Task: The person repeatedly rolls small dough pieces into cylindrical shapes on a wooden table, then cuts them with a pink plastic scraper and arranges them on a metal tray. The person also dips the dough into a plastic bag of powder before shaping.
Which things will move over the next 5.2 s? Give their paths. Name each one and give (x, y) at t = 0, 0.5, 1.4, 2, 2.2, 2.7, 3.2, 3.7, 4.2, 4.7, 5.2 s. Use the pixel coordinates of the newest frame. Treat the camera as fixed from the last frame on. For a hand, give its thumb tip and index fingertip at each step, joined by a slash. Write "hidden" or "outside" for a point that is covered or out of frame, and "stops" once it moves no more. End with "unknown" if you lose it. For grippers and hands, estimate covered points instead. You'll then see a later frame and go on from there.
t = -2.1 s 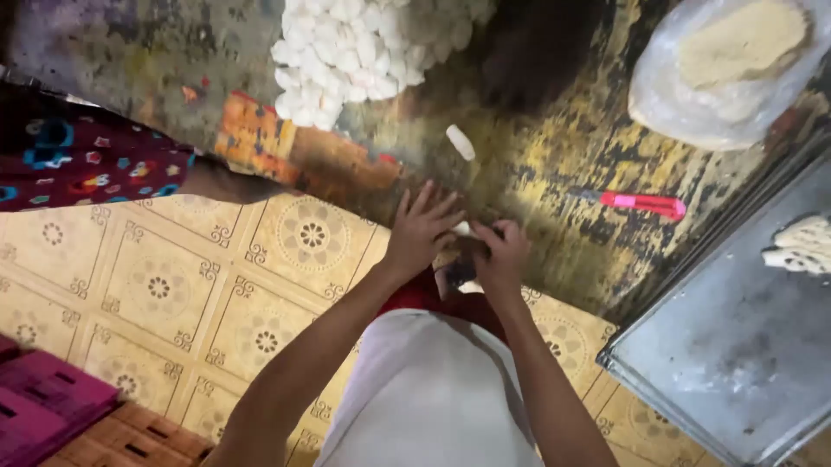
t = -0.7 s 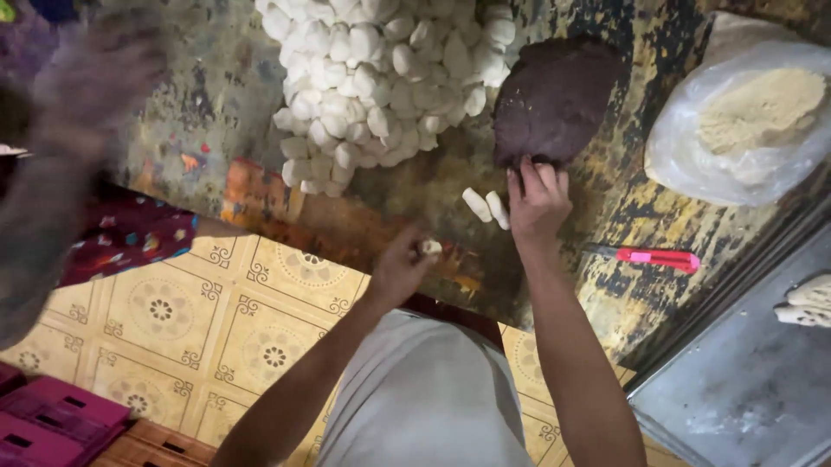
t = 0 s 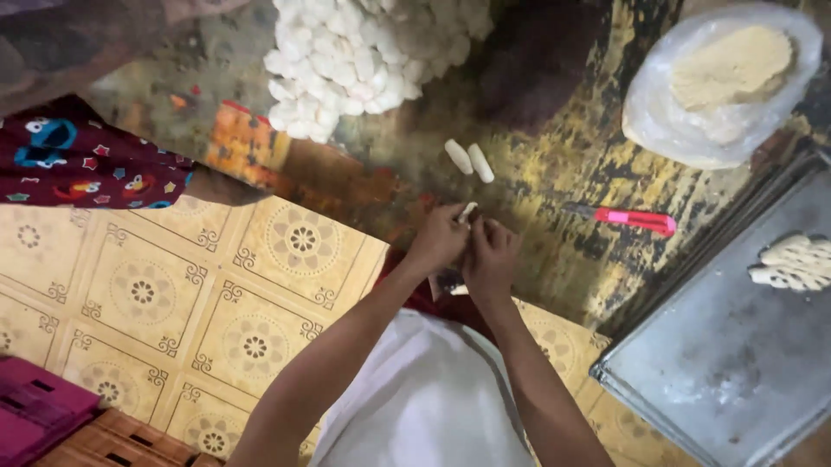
small white dough piece: (466, 213) (465, 214) (466, 223) (463, 224) (462, 225) (459, 178) stops
small white dough piece: hidden hidden hidden hidden hidden hidden (257, 84) (436, 202) (463, 222) stops
left hand: (475, 224)/(477, 210) (465, 230)/(463, 200) (467, 233)/(466, 212) (468, 227)/(463, 214) (442, 234)/(442, 205) (291, 120)/(288, 116) (258, 98)/(242, 102) (443, 210)/(438, 193) (471, 227)/(468, 223) (462, 239)/(458, 201) (457, 234)/(457, 210)
right hand: (472, 242)/(474, 219) (474, 221)/(479, 212) (474, 235)/(478, 227) (469, 233)/(470, 215) (465, 235)/(467, 228) (475, 197)/(476, 185) (474, 106)/(484, 88) (486, 166)/(486, 163) (467, 246)/(468, 231) (465, 227)/(471, 220) (465, 237)/(471, 227)

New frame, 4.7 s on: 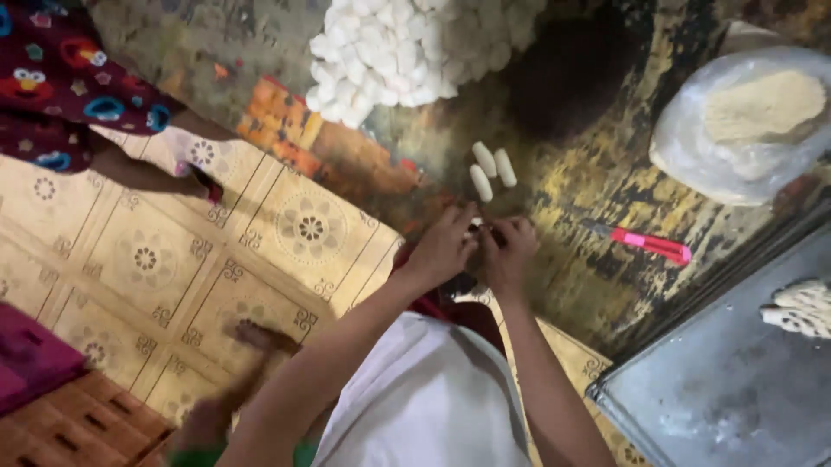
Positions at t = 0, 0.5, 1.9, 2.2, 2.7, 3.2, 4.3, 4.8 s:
small white dough piece: (475, 223) (474, 226) (500, 192) stops
small white dough piece: hidden hidden hidden (331, 51) (439, 197) (476, 217) (483, 238) (485, 242)
left hand: (477, 240)/(478, 202) (472, 234)/(476, 212) (397, 140)/(396, 127) (346, 59)/(330, 62) (434, 204)/(439, 194) (477, 221)/(482, 212) (474, 227)/(478, 207) (470, 240)/(472, 215)
right hand: (481, 229)/(487, 224) (479, 240)/(487, 230) (505, 213)/(512, 210) (530, 153)/(534, 150) (519, 112)/(529, 108) (490, 236)/(491, 214) (470, 238)/(480, 240) unknown

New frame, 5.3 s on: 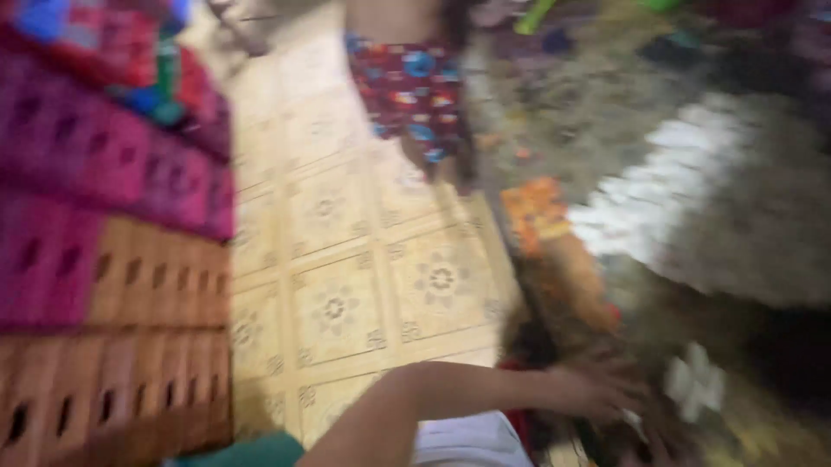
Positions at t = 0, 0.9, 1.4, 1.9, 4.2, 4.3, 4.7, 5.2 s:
small white dough piece: (634, 420) (647, 379) (647, 379) (647, 379) (647, 379) (647, 379) (647, 379) hidden
small white dough piece: hidden hidden (613, 265) (610, 374) (617, 447) (616, 407) (609, 394) hidden
left hand: (616, 389)/(639, 376) (585, 234)/(593, 222) (605, 270)/(613, 262) (618, 378)/(614, 375) (595, 383)/(620, 394) (625, 408)/(625, 393) (602, 403)/(624, 386) (648, 395)/(680, 382)

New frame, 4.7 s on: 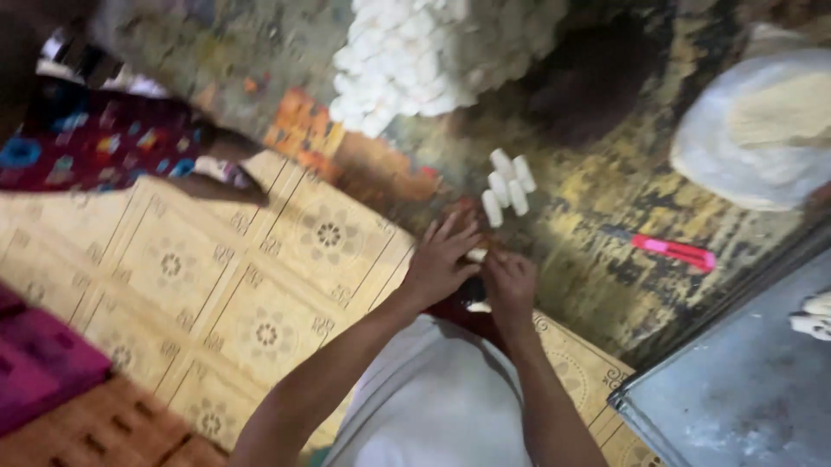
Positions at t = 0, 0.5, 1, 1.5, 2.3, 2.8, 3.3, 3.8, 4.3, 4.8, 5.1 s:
pink utility knife: (667, 249) (667, 249) (650, 243) (529, 234) (518, 218) (511, 226) (504, 233) hidden hidden hidden hidden
left hand: (479, 265)/(484, 239) (502, 234)/(514, 207) (520, 204)/(534, 167) (517, 204)/(533, 173) (511, 202)/(529, 175) (510, 202)/(527, 178) (506, 204)/(521, 181) (497, 198)/(510, 175) (495, 186)/(508, 165) (491, 188)/(504, 164) (487, 193)/(499, 169)
right hand: (481, 263)/(486, 256) (514, 227)/(524, 220) (644, 261)/(661, 253) (516, 231)/(540, 209) (505, 223)/(522, 187) (502, 256)/(513, 219) (492, 247)/(509, 211) (490, 230)/(508, 194) (488, 213)/(507, 175) (485, 227)/(506, 186) (478, 230)/(497, 197)

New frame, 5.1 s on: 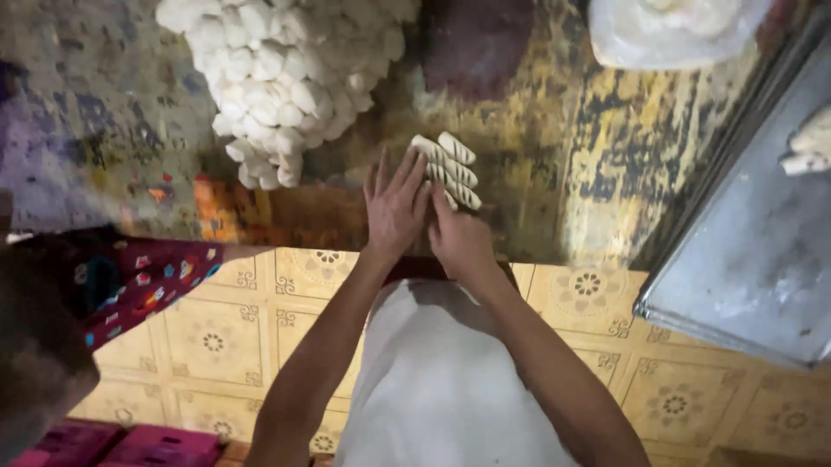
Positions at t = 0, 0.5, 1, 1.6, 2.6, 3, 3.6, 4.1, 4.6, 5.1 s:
pink utility knife: hidden (551, 167) (590, 194) stops
cluster of dough rolls: (445, 170) (445, 170) (452, 171) (611, 108) outside outside outside outside outside outside
left hand: (426, 189)/(425, 160) (438, 215)/(431, 142) (449, 218)/(471, 151) (624, 65)/(643, 65) outside (692, 77)/(699, 46) (756, 5)/outside (729, 10)/outside outside outside
right hand: (433, 233)/(436, 190) (554, 192)/(572, 169) (449, 217)/(476, 156) (676, 189)/(750, 135) outside (801, 53)/(813, 8) (782, 34)/outside (786, 42)/(796, 11) (774, 68)/(775, 41) (786, 54)/(790, 33)

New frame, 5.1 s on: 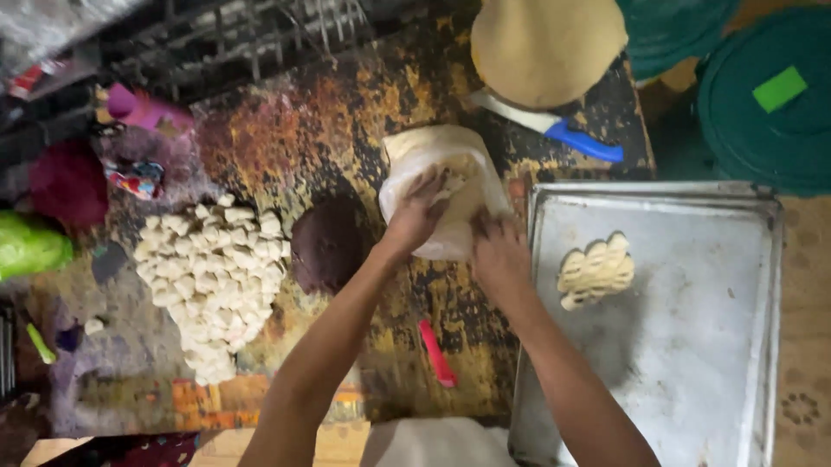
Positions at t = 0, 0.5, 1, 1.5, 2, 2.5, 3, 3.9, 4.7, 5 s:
pink utility knife: (434, 349) (434, 349) (434, 349) (434, 349) (434, 349) (456, 325) (472, 325) stops
cluster of dough rolls: (448, 180) (415, 188) (572, 264) (678, 274) (674, 292) stops
small white dough piece: hidden hidden hidden hidden hidden (251, 290) (294, 361) (347, 366) (347, 379) (354, 383)
left hand: (445, 208)/(446, 180) (412, 187)/(419, 181) (583, 243)/(593, 250) (681, 272)/(683, 237) (383, 328)/(385, 313) (257, 299)/(248, 290) (292, 370)/(300, 359) (354, 378)/(356, 367) (347, 385)/(347, 370) (350, 384)/(347, 367)
right hand: (470, 252)/(476, 234) (481, 253)/(485, 225) (592, 293)/(618, 273) (683, 316)/(706, 301) (434, 372)/(438, 338) (419, 334)/(430, 311) (335, 294)/(332, 281) (367, 395)/(353, 373) (349, 384)/(351, 379) (357, 384)/(359, 377)

